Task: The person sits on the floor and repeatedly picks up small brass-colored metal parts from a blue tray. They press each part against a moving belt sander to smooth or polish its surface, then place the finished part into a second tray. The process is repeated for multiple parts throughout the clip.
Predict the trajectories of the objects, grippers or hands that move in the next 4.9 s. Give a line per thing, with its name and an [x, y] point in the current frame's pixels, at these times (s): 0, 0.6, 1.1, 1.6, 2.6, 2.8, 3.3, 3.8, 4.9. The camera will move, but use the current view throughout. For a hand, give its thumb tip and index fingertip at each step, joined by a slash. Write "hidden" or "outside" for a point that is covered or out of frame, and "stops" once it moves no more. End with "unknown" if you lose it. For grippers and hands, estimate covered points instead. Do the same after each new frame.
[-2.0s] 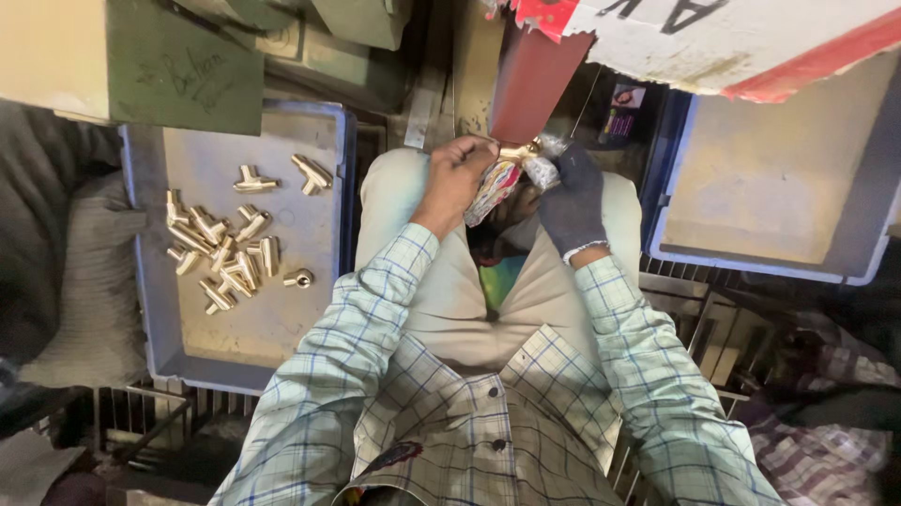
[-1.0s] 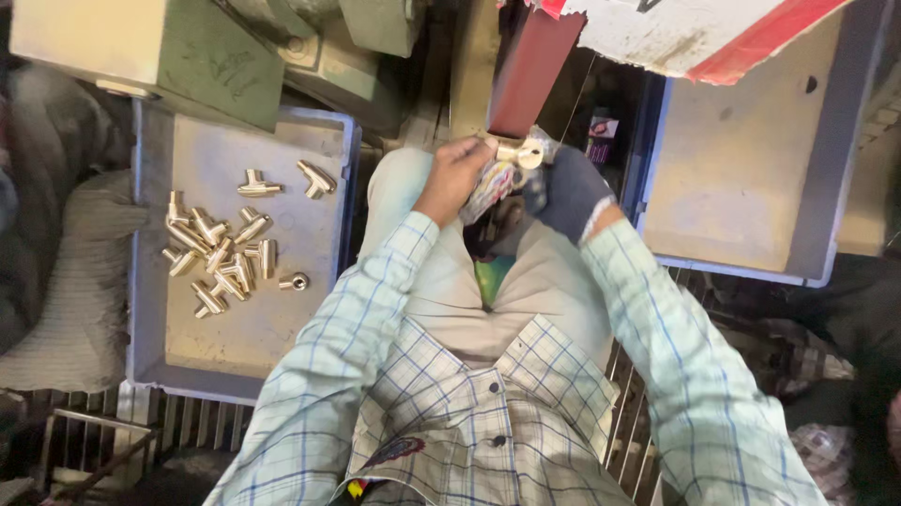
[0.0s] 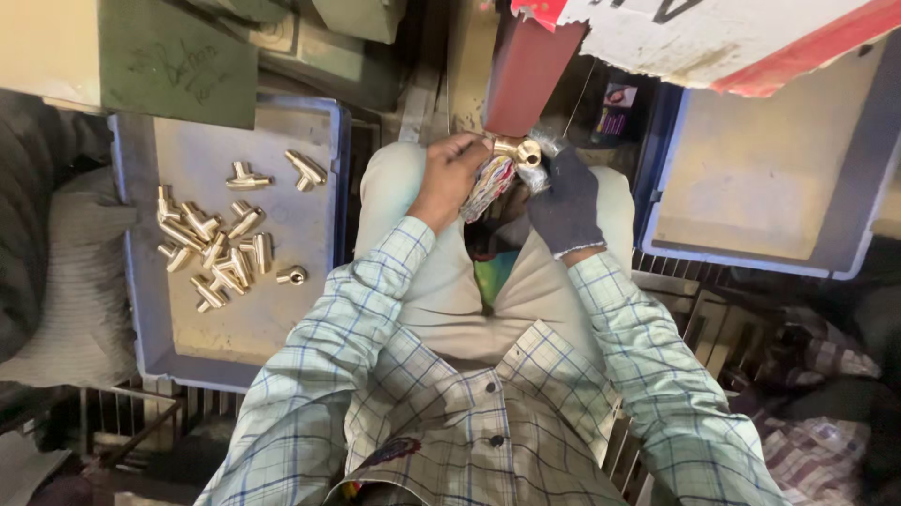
brass tee fitting: [520, 150] [496, 104] [495, 119] [444, 478] [524, 343] [535, 259] [502, 136] [489, 134] [522, 163]
multicolored folded rag: [489, 186] [483, 180] [487, 175] [489, 232] [492, 259] [492, 217] [489, 184] stops
left hand: [490, 144]/[498, 152] [486, 138]/[494, 144] [487, 133]/[493, 143] [492, 196]/[489, 184] [490, 219]/[497, 210] [496, 177]/[500, 177] [490, 141]/[496, 143] [485, 141]/[494, 140] [488, 144]/[497, 150]
right hand: [527, 165]/[534, 138] [529, 145]/[539, 121] [537, 161]/[529, 165] [554, 194]/[541, 168] [548, 244]/[559, 207] [539, 198]/[552, 165] [527, 154]/[539, 121] [537, 166]/[528, 145] [521, 169]/[538, 129]

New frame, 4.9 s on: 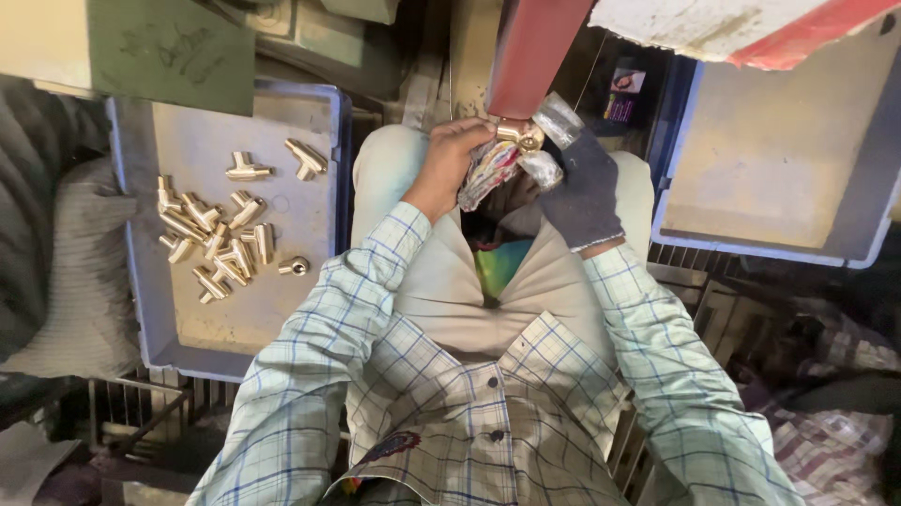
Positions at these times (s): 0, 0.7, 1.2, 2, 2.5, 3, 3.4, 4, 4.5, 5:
brass tee fitting: [521, 135] [519, 135] [514, 163] [468, 219] [315, 209] [275, 195] stops
multicolored folded rag: [489, 171] [485, 165] [477, 200] [404, 202] [327, 214] [363, 165] [512, 214] [514, 215] [514, 209] [509, 209]
left hand: [489, 131]/[499, 138] [486, 122]/[495, 124] [476, 156]/[479, 148] [408, 217]/[392, 173] [293, 203]/[305, 193] [340, 165]/[352, 148] [512, 188]/[511, 178] [520, 200]/[503, 182] [518, 195]/[515, 183] [517, 187]/[518, 183]
right hand: [523, 155]/[540, 115] [544, 142]/[539, 148] [541, 136]/[527, 156] [463, 241]/[451, 203] [442, 233]/[433, 207] [466, 229]/[469, 204] [519, 194]/[512, 176] [527, 182]/[500, 186] stops

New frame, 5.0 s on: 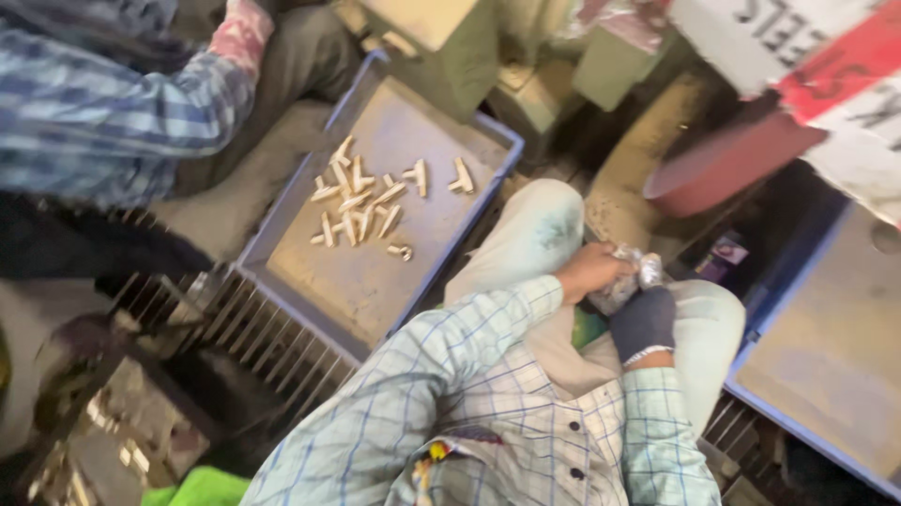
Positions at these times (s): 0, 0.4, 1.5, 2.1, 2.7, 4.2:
brass tee fitting: hidden hidden [862, 351] [862, 351] [838, 321] [683, 291]
multicolored folded rag: [617, 281] [615, 281] [622, 286] [628, 292] [615, 287] [620, 308]
left hand: [637, 266]/[633, 264] [624, 273]/[630, 268] [638, 281]/[642, 279] [643, 281]/[642, 279] [629, 276]/[617, 269] [635, 269]/[653, 279]
right hand: [651, 263]/[624, 253] [616, 294]/[617, 291] [704, 287]/[709, 277] [814, 344]/[839, 339] [845, 325]/[862, 316] [684, 309]/[727, 274]

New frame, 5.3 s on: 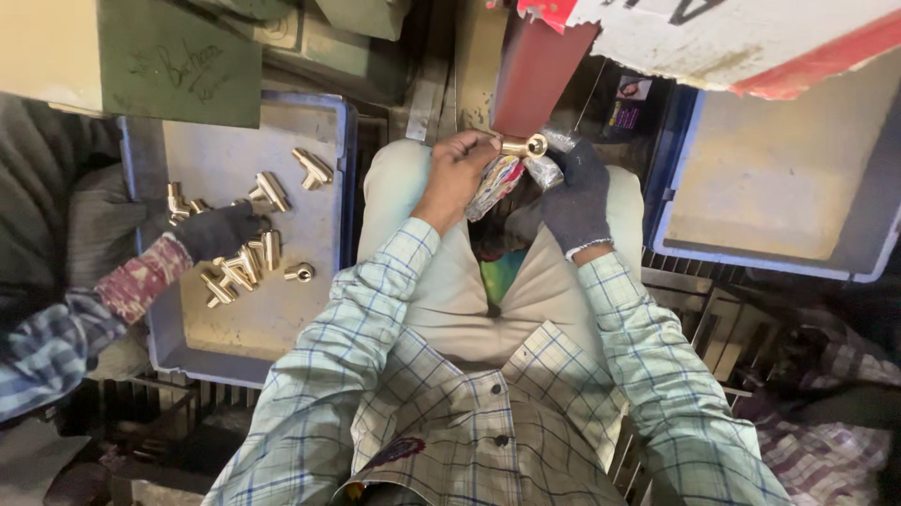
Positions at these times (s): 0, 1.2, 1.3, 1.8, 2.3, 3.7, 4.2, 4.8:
brass tee fitting: [527, 146] [530, 183] [534, 222] [533, 165] [530, 143] [550, 237] [535, 267] [327, 196]
multicolored folded rag: [496, 184] [490, 210] [491, 240] [497, 198] [497, 183] [490, 265] [463, 266] [337, 225]
left hand: [496, 146]/[500, 150] [499, 180]/[499, 167] [501, 223]/[501, 198] [500, 157]/[507, 168] [499, 140]/[506, 146] [500, 253]/[498, 229] [439, 232]/[468, 222] [315, 201]/[324, 198]
right hand: [532, 163]/[543, 136] [566, 166]/[545, 184] [565, 216]/[561, 197] [543, 184]/[552, 146] [536, 154]/[545, 138] [535, 281]/[562, 195] [526, 264]/[542, 243] [512, 243]/[516, 211]

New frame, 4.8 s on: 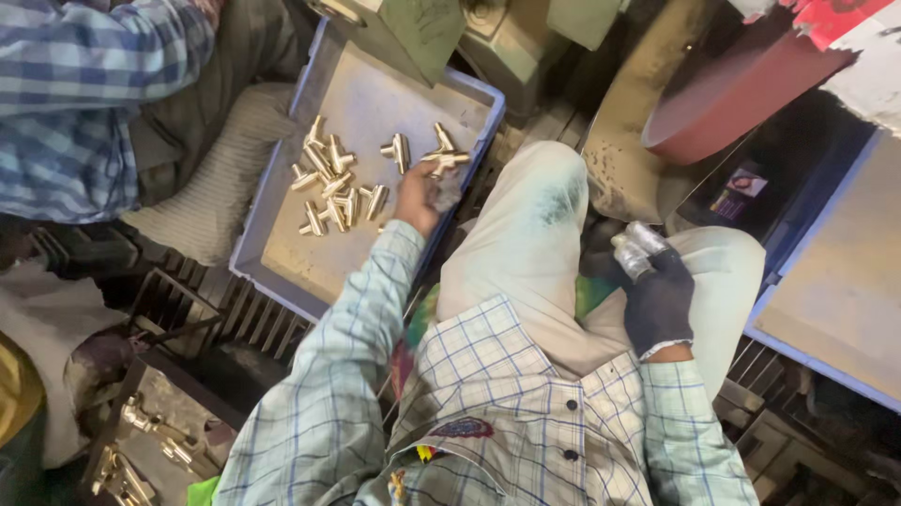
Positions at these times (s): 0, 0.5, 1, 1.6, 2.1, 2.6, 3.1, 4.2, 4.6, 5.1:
brass tee fitting: [445, 162] [428, 107] stops
multicolored folded rag: [445, 190] [504, 147] [609, 249] [608, 242] [603, 244] [605, 241] [607, 242] stops
left hand: [436, 161]/[443, 162] [491, 140]/[502, 135] [635, 232]/[636, 229] [628, 227]/[635, 222] [625, 226]/[631, 221] [626, 226]/[630, 221] [626, 225]/[634, 219] stops
right hand: [626, 244]/[637, 219] [617, 241]/[610, 219] [638, 251]/[640, 229] [652, 228]/[644, 223] [654, 229]/[649, 220] [655, 232]/[644, 222] [647, 235]/[639, 222] [664, 224]/[648, 216] [663, 225]/[647, 217] [658, 230]/[649, 216]

